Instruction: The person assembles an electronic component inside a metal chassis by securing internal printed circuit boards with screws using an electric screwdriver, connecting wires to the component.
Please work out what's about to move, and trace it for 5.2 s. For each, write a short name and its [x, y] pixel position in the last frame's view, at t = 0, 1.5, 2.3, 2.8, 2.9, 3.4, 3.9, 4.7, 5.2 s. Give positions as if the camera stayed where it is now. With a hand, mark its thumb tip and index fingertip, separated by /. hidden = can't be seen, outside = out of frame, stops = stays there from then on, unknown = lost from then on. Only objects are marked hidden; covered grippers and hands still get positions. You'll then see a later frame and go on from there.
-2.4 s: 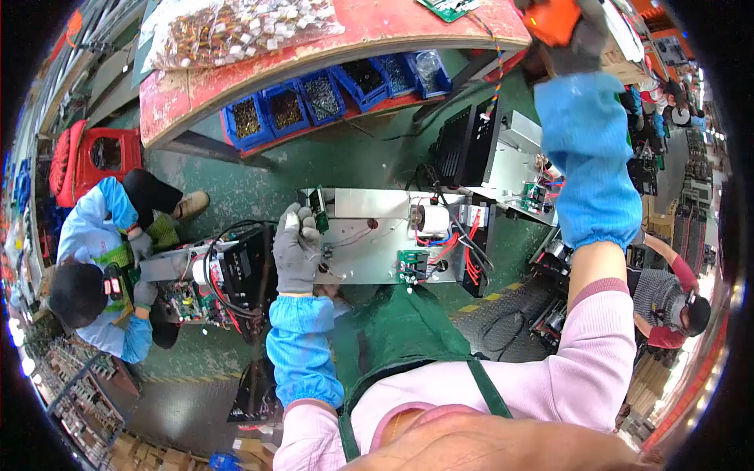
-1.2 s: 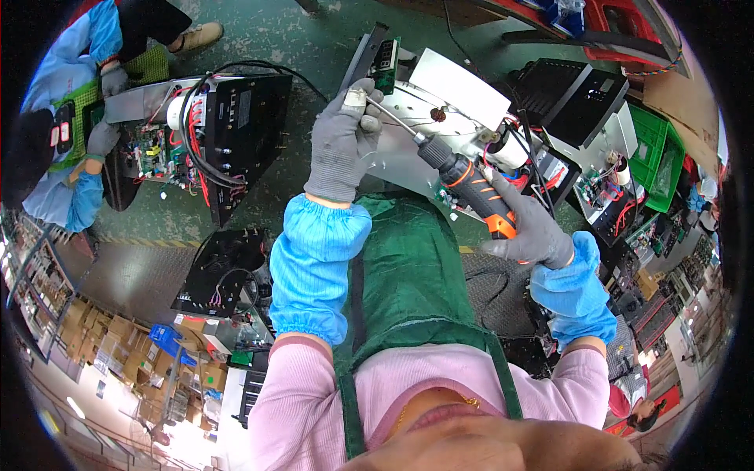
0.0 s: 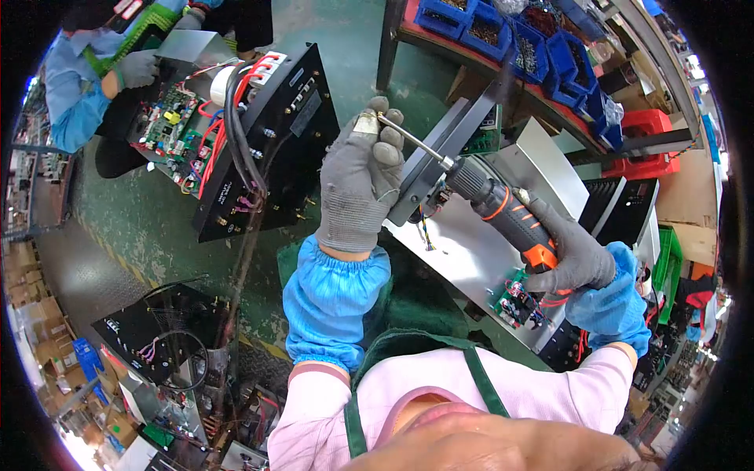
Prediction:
orange and black electric screwdriver: [504, 212] [536, 222] [546, 212] [553, 212] [558, 215] [588, 171] [589, 152] [576, 140] [567, 137]
small green circuit board: [483, 137] [483, 137] [483, 137] [483, 137] [483, 137] [490, 117] [489, 106] [476, 84] [482, 82]
small brass screw: [378, 115] [424, 130] [444, 121] [464, 113] [473, 115] [539, 54] hidden hidden hidden
left hand: [358, 122]/[375, 105] [406, 128]/[424, 117] [436, 117]/[446, 112] [459, 110]/[466, 110] [470, 110]/[472, 109] [473, 146]/[461, 124] [466, 123]/[458, 107] [459, 104]/[444, 102] [462, 101]/[448, 100]
right hand: [529, 292]/[521, 200] [553, 296]/[553, 203] [562, 270]/[566, 198] [568, 276]/[562, 192] [573, 276]/[561, 193] [602, 229]/[591, 157] [602, 202]/[588, 139] [589, 183]/[576, 130] [582, 178]/[569, 126]

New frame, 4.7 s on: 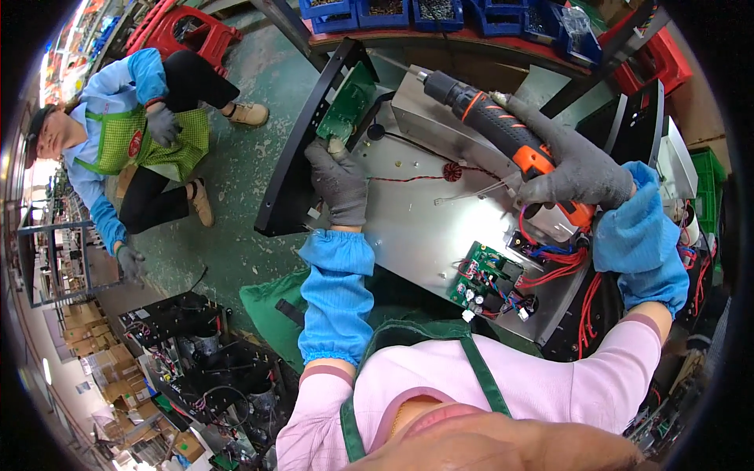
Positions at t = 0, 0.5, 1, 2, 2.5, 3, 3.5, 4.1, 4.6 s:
orange and black electric screwdriver: [497, 125] [489, 119] [510, 129] [494, 117] [501, 129] [484, 117] [477, 116] [487, 118] [468, 130]
small green circuit board: [348, 104] [351, 98] [363, 100] [349, 98] [345, 99] [347, 96] [346, 97] [344, 100] [343, 103]
small brass screw: hidden hidden hidden [370, 54] [360, 58] [365, 58] [359, 60] [361, 54] [312, 64]
left hand: [338, 139]/[327, 141] [338, 135]/[328, 139] [358, 137]/[342, 133] [345, 131]/[332, 132] [343, 131]/[332, 133] [342, 133]/[330, 133] [342, 133]/[329, 133] [341, 132]/[330, 134] [345, 131]/[335, 133]
right hand: [528, 196]/[503, 101] [522, 181]/[495, 96] [536, 200]/[525, 104] [521, 180]/[503, 93] [531, 207]/[512, 105] [516, 181]/[494, 94] [510, 180]/[487, 96] [521, 188]/[497, 97] [508, 211]/[478, 103]

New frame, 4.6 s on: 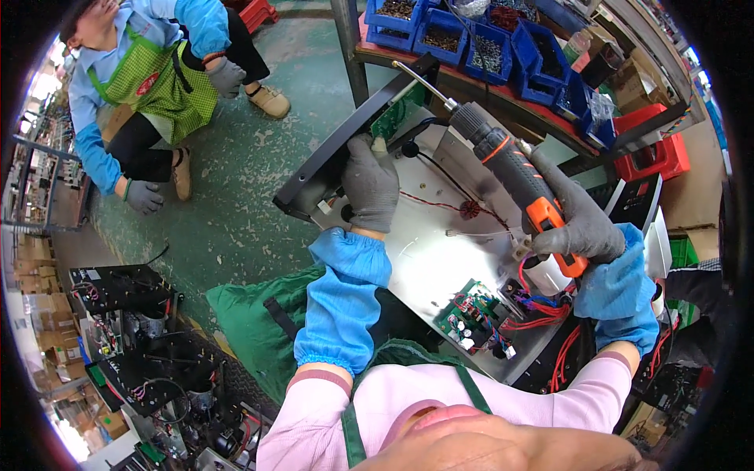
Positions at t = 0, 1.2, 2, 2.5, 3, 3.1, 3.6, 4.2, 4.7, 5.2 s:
orange and black electric screwdriver: [516, 174] [522, 181] [518, 211] [512, 219] [523, 205] [526, 200] [543, 182] [531, 174] [520, 166] [521, 162]
small green circuit board: [395, 113] [395, 114] [418, 133] [418, 133] [418, 133] [415, 134] [411, 117] [412, 111] [409, 109] [402, 109]
small brass screw: [395, 62] [409, 72] [379, 110] [375, 127] [393, 104] [403, 94] [436, 68] [442, 78] [429, 78] [427, 76]
left hand: [383, 141]/[370, 139] [384, 142]/[371, 140] [359, 130]/[380, 128] [363, 128]/[382, 132] [374, 151]/[373, 142] [386, 158]/[377, 148] [389, 143]/[380, 140] [379, 136]/[368, 138] stops
right hand: [539, 252]/[524, 154] [542, 254]/[532, 157] [538, 287]/[528, 185] [533, 287]/[519, 191] [539, 278]/[531, 182] [543, 269]/[536, 177] [549, 252]/[553, 158] [538, 232]/[538, 149] [535, 228]/[528, 144] [540, 223]/[531, 138]

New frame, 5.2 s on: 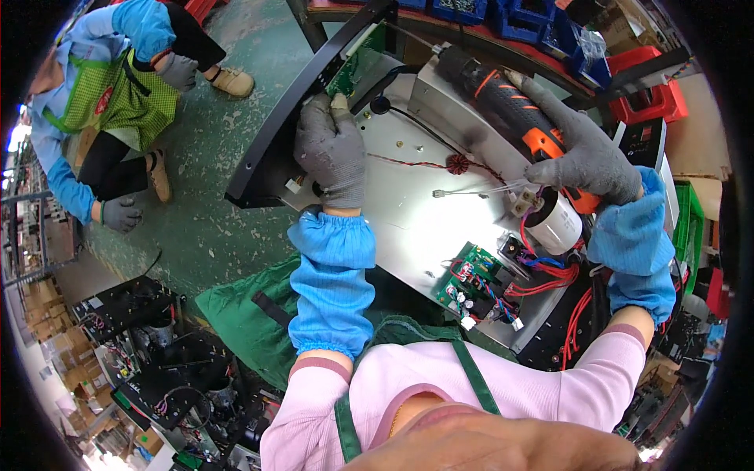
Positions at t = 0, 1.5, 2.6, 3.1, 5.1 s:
orange and black electric screwdriver: [511, 108] [527, 97] [524, 96] [526, 98] [504, 196]
small green circuit board: [357, 64] [380, 41] [367, 44] [363, 44] [373, 46]
left hand: [340, 98]/[332, 99] [356, 70]/[326, 56] [343, 78]/[334, 77] [340, 77]/[329, 77] [333, 120]/[354, 103]
right hand: [540, 178]/[519, 79] [541, 158]/[534, 65] [542, 162]/[532, 67] [542, 159]/[523, 64] [535, 264]/[504, 166]

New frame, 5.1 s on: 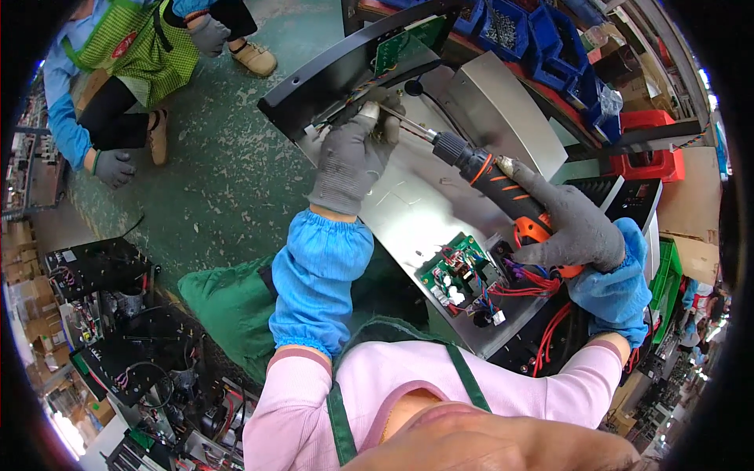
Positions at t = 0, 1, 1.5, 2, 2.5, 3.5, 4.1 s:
orange and black electric screwdriver: [504, 191] [506, 188] [501, 160] [497, 152] stops
small brass screw: [379, 105] [378, 94] [392, 52] stops
left hand: [358, 101]/[378, 91] [364, 87]/[373, 82] [372, 52]/[353, 32] [356, 58]/[330, 45] [359, 52]/[334, 36] [358, 48]/[331, 37] [354, 47]/[329, 37]
right hand: [526, 257]/[507, 164] [524, 254]/[511, 160] [511, 226]/[511, 132] [509, 215]/[505, 124] [507, 213]/[503, 123] [506, 210]/[501, 125] [501, 211]/[498, 127]

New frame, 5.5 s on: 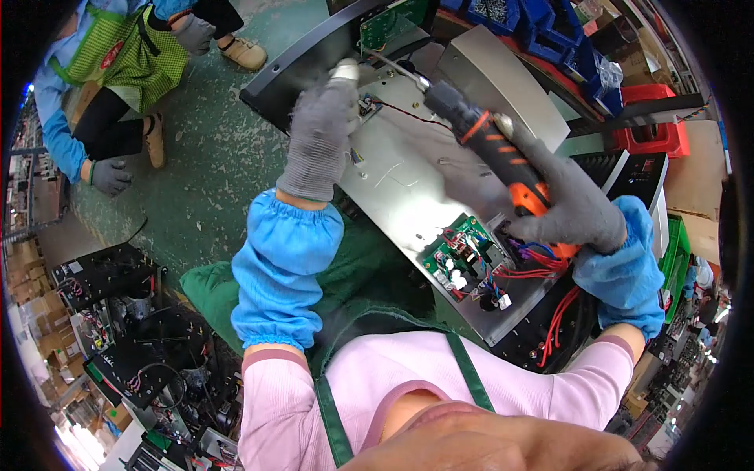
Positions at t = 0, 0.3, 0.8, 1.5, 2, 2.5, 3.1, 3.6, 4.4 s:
orange and black electric screwdriver: [495, 151] [495, 194] [501, 189] [505, 185] [502, 185] [480, 153] [471, 142] stops
small brass screw: hidden [364, 108] [367, 90] [363, 76] [368, 81] [375, 64] [368, 60] [365, 59] hidden
left hand: [350, 76]/[357, 76] [317, 82]/[375, 80] [350, 96]/[365, 89] [348, 82]/[360, 79] [357, 75]/[371, 81] [324, 50]/[299, 38] [294, 63]/[274, 56] [291, 66]/[278, 57] [396, 109]/[395, 104]
right hand: [519, 224]/[505, 124] [520, 259]/[497, 169] [518, 261]/[505, 159] [521, 256]/[510, 154] [519, 254]/[506, 155] [496, 212]/[484, 124] [486, 199]/[474, 119] stops

